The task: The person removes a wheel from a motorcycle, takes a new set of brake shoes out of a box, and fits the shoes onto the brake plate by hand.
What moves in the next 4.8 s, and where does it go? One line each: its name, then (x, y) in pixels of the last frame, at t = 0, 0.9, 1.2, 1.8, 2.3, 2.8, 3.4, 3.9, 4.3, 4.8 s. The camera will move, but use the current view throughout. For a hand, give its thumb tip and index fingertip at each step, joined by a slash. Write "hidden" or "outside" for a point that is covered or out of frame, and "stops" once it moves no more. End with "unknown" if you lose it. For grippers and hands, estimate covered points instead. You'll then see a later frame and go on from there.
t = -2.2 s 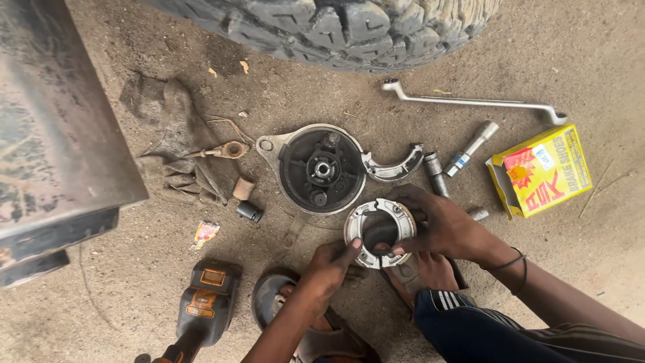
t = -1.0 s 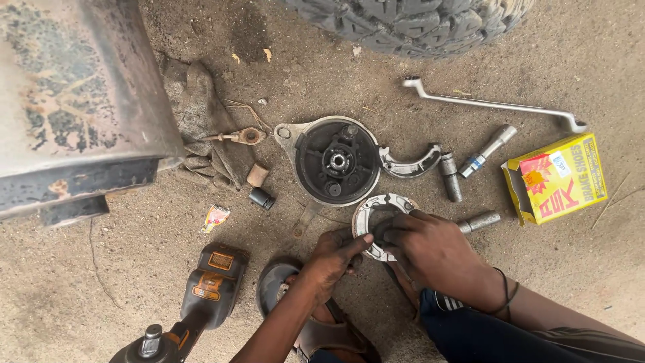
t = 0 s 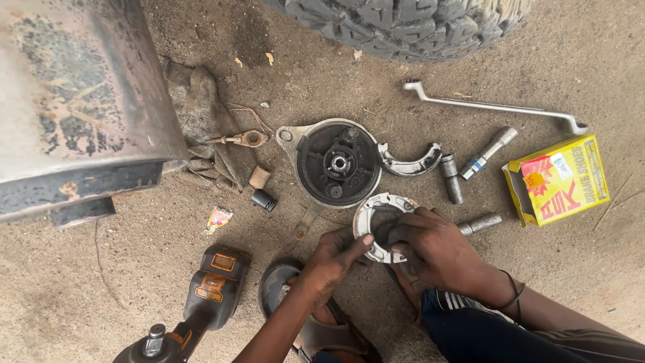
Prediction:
silver curved brake shoe: (362, 224) (356, 217) (358, 219) (361, 218) (354, 221) (354, 214) (349, 231) (352, 227) (357, 218) (360, 224)
silver curved brake shoe: (412, 209) (411, 208) (411, 208) (409, 211) (407, 205) (409, 208) (409, 210) (412, 211) (411, 211) (421, 221)
left hand: (373, 237)/(374, 241) (373, 238)/(372, 232) (373, 237)/(370, 236) (374, 233)/(365, 228) (367, 233)/(359, 238) (364, 228)/(363, 234) (360, 242)/(358, 252) (366, 244)/(347, 228) (369, 262)/(386, 238) (371, 249)/(371, 228)
right hand: (402, 253)/(396, 246) (393, 242)/(391, 233) (395, 242)/(390, 235) (396, 238)/(396, 236) (390, 250)/(379, 240) (389, 241)/(381, 232) (399, 263)/(384, 249) (404, 260)/(386, 248) (408, 253)/(394, 244) (411, 261)/(393, 230)

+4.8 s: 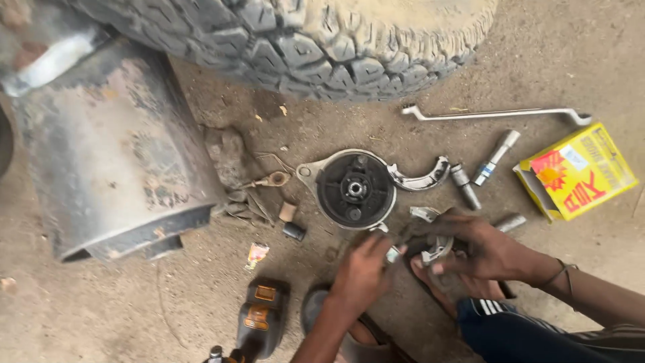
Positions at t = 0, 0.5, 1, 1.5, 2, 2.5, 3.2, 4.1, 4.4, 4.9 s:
silver curved brake shoe: (383, 240) (397, 250) (413, 241) (422, 237) (430, 268) (446, 256) (443, 251) (441, 251) (426, 249) (404, 265)
silver curved brake shoe: (441, 232) (466, 251) (520, 229) (553, 246) (543, 282) (539, 263) (544, 280) (534, 273) (520, 264) (509, 247)
small dark coil spring: hidden hidden hidden (543, 314) (479, 238) (493, 231) (495, 238) hidden hidden hidden
left hand: (396, 263)/(395, 243) (423, 263)/(418, 243) (467, 317)/(481, 316) (500, 345)/(507, 318) (469, 259)/(438, 240) (486, 252)/(486, 255) (491, 255)/(489, 255) (478, 252)/(446, 234) (462, 248)/(448, 228) (460, 272)/(427, 247)
right hand: (436, 272)/(415, 243) (481, 276)/(469, 239) (586, 317)/(589, 302) (586, 295)/(582, 273) (552, 231)/(538, 206) (550, 214)/(544, 196) (567, 217)/(562, 223) (548, 217)/(560, 216) (511, 270)/(500, 205) (503, 261)/(504, 217)

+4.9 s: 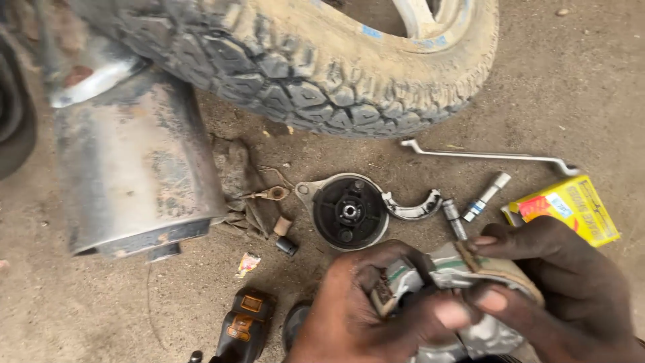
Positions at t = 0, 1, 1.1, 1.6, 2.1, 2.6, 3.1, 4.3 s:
silver curved brake shoe: (393, 292) (410, 309) (410, 299) (373, 284) (320, 263) (353, 269) (331, 266) (380, 266)
silver curved brake shoe: (494, 282) (483, 291) (477, 278) (450, 254) (386, 204) (405, 196) (372, 197) (407, 187)
left hand: (444, 304)/(416, 277) (469, 322)/(451, 290) (456, 308)/(437, 280) (396, 253)/(391, 250) (318, 195)/(344, 214) (329, 195)/(356, 204) (310, 198)/(331, 208) (373, 193)/(381, 207)
right hand: (488, 295)/(491, 252) (481, 314)/(470, 261) (469, 302)/(462, 253) (434, 261)/(420, 222) (439, 204)/(430, 200) (381, 266)/(366, 253) (448, 253)/(442, 238) (442, 243)/(409, 231)

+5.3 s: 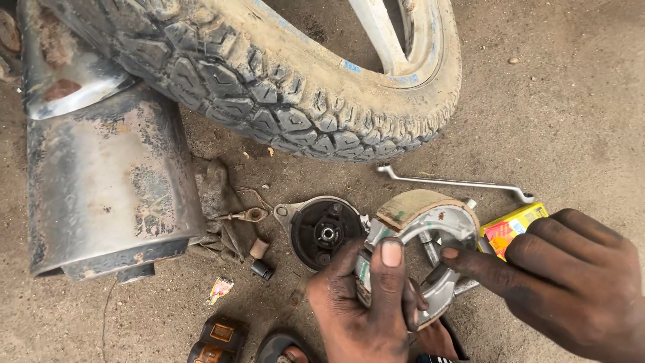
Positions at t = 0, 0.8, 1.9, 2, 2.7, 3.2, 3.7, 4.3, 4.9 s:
silver curved brake shoe: (388, 302) (398, 308) (420, 294) (424, 296) (428, 299) (421, 293) (394, 290) (400, 296) (413, 307)
silver curved brake shoe: (441, 212) (440, 220) (459, 216) (467, 220) (478, 226) (470, 238) (483, 258) (501, 268) (512, 276)
small dark coil spring: (434, 276) (450, 274) hidden hidden hidden (466, 283) (473, 293) hidden hidden
left hand: (388, 248)/(387, 244) (383, 254)/(412, 257) (406, 258)/(420, 254) (423, 260)/(440, 251) (433, 276)/(446, 257) (423, 250)/(416, 232) (467, 313)/(453, 280) (486, 323)/(474, 286) (473, 311)/(467, 286)
right hand: (497, 284)/(457, 247) (468, 259)/(461, 219) (496, 240)/(468, 221) (502, 240)/(474, 222) (546, 239)/(478, 227) (496, 270)/(465, 240) (498, 291)/(474, 254) (510, 308)/(490, 263) (511, 317)/(499, 270)

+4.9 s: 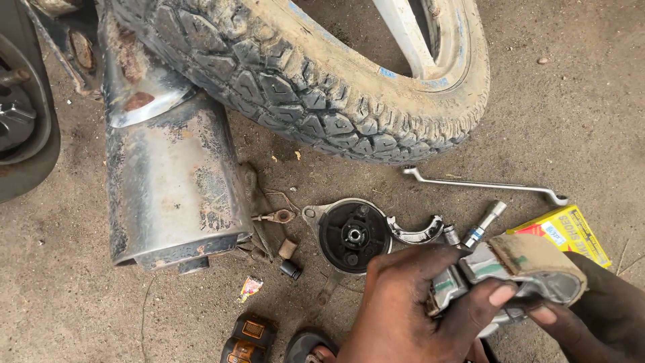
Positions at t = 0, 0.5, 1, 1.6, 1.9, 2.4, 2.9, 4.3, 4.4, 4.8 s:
silver curved brake shoe: (444, 292) (437, 294) (439, 286) (447, 291) (448, 298) (452, 296) (454, 294) (453, 295) (459, 295) (470, 286)
silver curved brake shoe: (537, 266) (529, 270) (531, 272) (522, 284) (529, 295) (531, 291) (536, 280) (549, 301) (562, 297) (571, 262)
small dark coil spring: hidden hidden hidden hidden hidden hidden (475, 308) (498, 291) (500, 289) (505, 268)
left hand: (507, 295)/(498, 272) (501, 301)/(499, 270) (497, 287)/(492, 275) (501, 308)/(499, 286) (495, 326)/(486, 295) (492, 335)/(487, 297) (499, 334)/(490, 295) (503, 300)/(480, 232) (502, 296)/(478, 237) (502, 283)/(485, 238)
right hand: (538, 307)/(523, 261) (534, 307)/(522, 256) (532, 318)/(518, 267) (520, 318)/(493, 258) (514, 323)/(493, 272) (494, 315)/(495, 274) (509, 308)/(502, 264) (522, 314)/(525, 282) (525, 314)/(528, 279) (578, 245)/(544, 243)

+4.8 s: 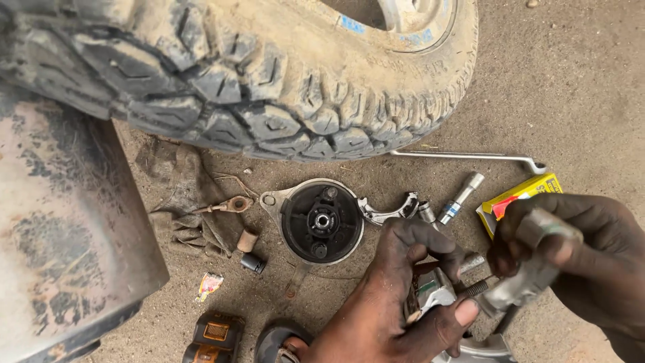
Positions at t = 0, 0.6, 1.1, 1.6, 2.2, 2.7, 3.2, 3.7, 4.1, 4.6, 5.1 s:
silver curved brake shoe: (433, 313) (394, 278) (382, 281) (412, 295) (410, 290) (414, 293) (416, 312) (373, 279) (321, 271) (328, 285) (350, 291)
silver curved brake shoe: (539, 257) (525, 236) (488, 281) (495, 274) (492, 249) (479, 248) (475, 255) (429, 235) (371, 213) (381, 222) (394, 222)
left hand: (471, 310)/(450, 248) (404, 228)/(384, 207) (422, 250)/(387, 234) (454, 263)/(413, 251) (464, 289)/(427, 230) (466, 286)/(450, 239) (470, 303)/(456, 228) (409, 258)/(409, 248) (313, 208)/(324, 210) (324, 221)/(334, 225) (354, 227)/(361, 239)
right hand: (549, 241)/(509, 232) (535, 206)/(500, 189) (504, 229)/(485, 215) (514, 224)/(480, 212) (506, 256)/(522, 239) (492, 256)/(509, 233) (490, 268)/(502, 237) (428, 241)/(430, 214) (407, 234)/(407, 226) (404, 259)/(407, 245) (426, 281)/(387, 261)

